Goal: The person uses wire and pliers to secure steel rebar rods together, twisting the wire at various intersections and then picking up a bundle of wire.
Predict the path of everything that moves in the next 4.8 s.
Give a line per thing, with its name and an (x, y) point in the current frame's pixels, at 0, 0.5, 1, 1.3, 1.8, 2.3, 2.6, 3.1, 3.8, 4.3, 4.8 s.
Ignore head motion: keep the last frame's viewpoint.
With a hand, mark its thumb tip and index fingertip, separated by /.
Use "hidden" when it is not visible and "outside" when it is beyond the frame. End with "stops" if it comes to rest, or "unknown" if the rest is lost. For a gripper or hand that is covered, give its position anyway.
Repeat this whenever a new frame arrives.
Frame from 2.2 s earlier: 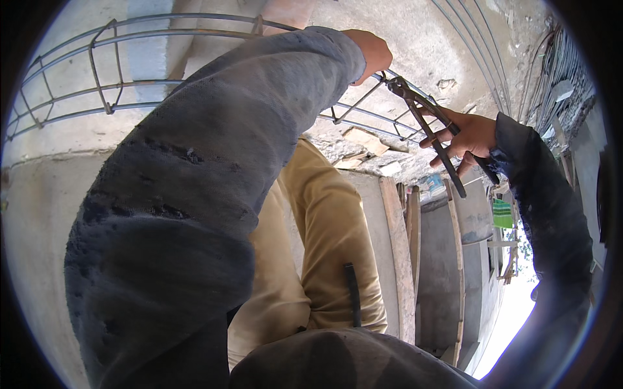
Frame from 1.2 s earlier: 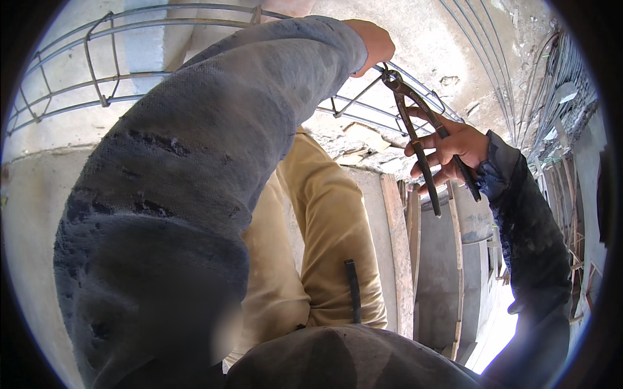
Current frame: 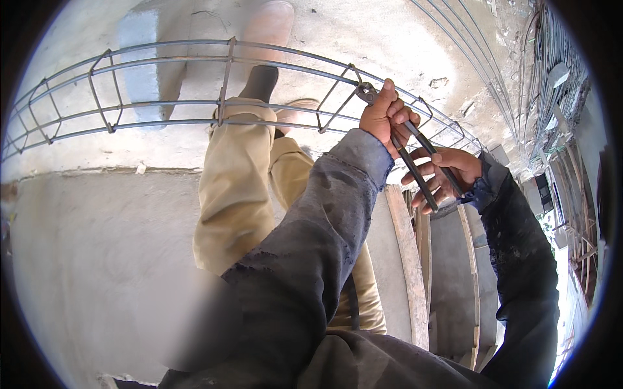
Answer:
long black steel pliers: (409, 140) (389, 129) (384, 125) (374, 153) (374, 140) (371, 158) (283, 80) (247, 62) (306, 116) stops
looped bundle of tie wire: hidden hidden hidden hidden hidden hidden (237, 139) (237, 139) (220, 142) (329, 279) (365, 333)
left hand: (382, 80)/(388, 102) (386, 85)/(388, 104) (385, 92)/(386, 107) (376, 102)/(383, 105) (376, 107)/(375, 110) (392, 127)/(395, 124) (315, 83)/(292, 69) (261, 44)/(241, 5) (249, 139)/(275, 114) (306, 271)/(317, 254) outside
right hand: (429, 160)/(406, 154) (404, 178)/(418, 151) (399, 176)/(413, 142) (397, 176)/(375, 179) (390, 176)/(389, 157) (371, 193)/(373, 174) (315, 200)/(322, 184) (300, 174)/(299, 170) (260, 171)/(259, 171) (348, 331)/(345, 331) (366, 385)/(367, 385)

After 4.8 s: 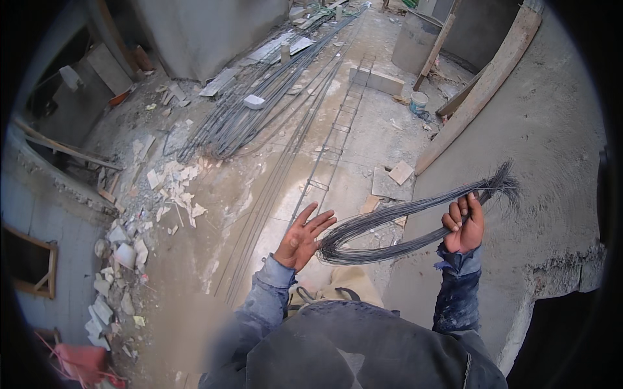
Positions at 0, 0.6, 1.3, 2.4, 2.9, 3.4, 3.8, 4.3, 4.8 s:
looped bundle of tie wire: (419, 216) (437, 226) (390, 188) (402, 201) (390, 165) (405, 123) stops
single thin strand of tie wire: hidden hidden (326, 183) hidden hidden (340, 170) (332, 173) (331, 233) (292, 276)
left hand: (293, 230)/(316, 204) (162, 218)/(173, 224) (366, 182)/(364, 186) (209, 266)/(218, 273) (245, 262)/(254, 266) (328, 182)/(336, 192) (345, 182)/(353, 197) (335, 253)/(339, 264) (288, 308)/(285, 309)
right hand: (472, 196)/(469, 195) (486, 195)/(484, 202) (437, 130)/(439, 138) (427, 157)/(423, 158) (419, 133)/(414, 140) (360, 163)/(352, 149) (341, 188)/(333, 149) (339, 230)/(325, 210) (338, 252)/(327, 254)

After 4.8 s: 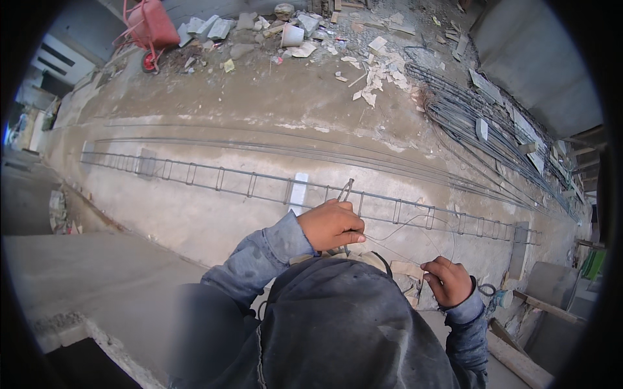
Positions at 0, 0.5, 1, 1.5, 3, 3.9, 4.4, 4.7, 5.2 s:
single thin strand of tie wire: (399, 238) (372, 256) (379, 267) (389, 255) (384, 236) (403, 253) (402, 244) (394, 233) (358, 188)
left hand: (362, 241)/(356, 235) (327, 234)/(319, 233) (332, 237)/(320, 234) (387, 251)/(387, 245) (321, 133)/(344, 126) (403, 216)/(409, 224) (421, 225)/(426, 234) (404, 176)/(402, 194) (206, 15)/(212, 17)
right hand: (429, 277)/(428, 268) (430, 291)/(426, 280) (431, 306)/(430, 303) (394, 260)/(391, 245) (426, 284)/(420, 281) (409, 267)/(406, 257) (399, 259)/(389, 249) (393, 252)/(385, 251) (418, 277)/(409, 278)

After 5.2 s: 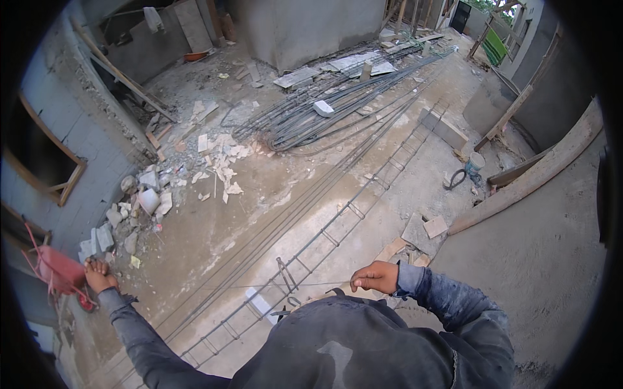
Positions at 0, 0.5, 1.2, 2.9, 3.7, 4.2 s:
single thin strand of tie wire: (253, 286) (215, 319) (274, 215) (265, 217) (298, 330) (327, 275)
left hand: (84, 261)/(88, 259) (59, 273)/(60, 269) (61, 252)/(62, 248) (45, 259)/(42, 256) (90, 259)/(90, 256) (99, 247)/(101, 246)
right hand: (356, 285)/(355, 291) (347, 281)/(339, 289) (380, 227)/(366, 244) (410, 193)/(399, 201) (467, 282)/(465, 292) (480, 217)/(474, 222)

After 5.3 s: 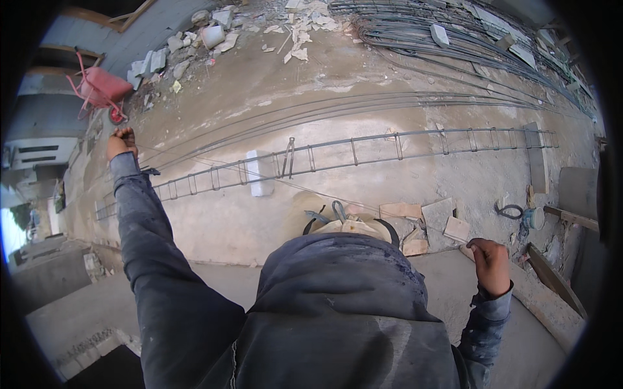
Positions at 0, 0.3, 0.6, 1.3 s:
single thin strand of tie wire: (302, 189) (299, 207) (285, 222) (316, 113)
left hand: (115, 133)/(116, 129) (121, 132)/(123, 129) (124, 112)/(125, 109) (145, 45)/(148, 43)
right hand: (472, 248)/(470, 245) (532, 279)/(521, 281) (463, 312)/(453, 308) (484, 237)/(480, 228)

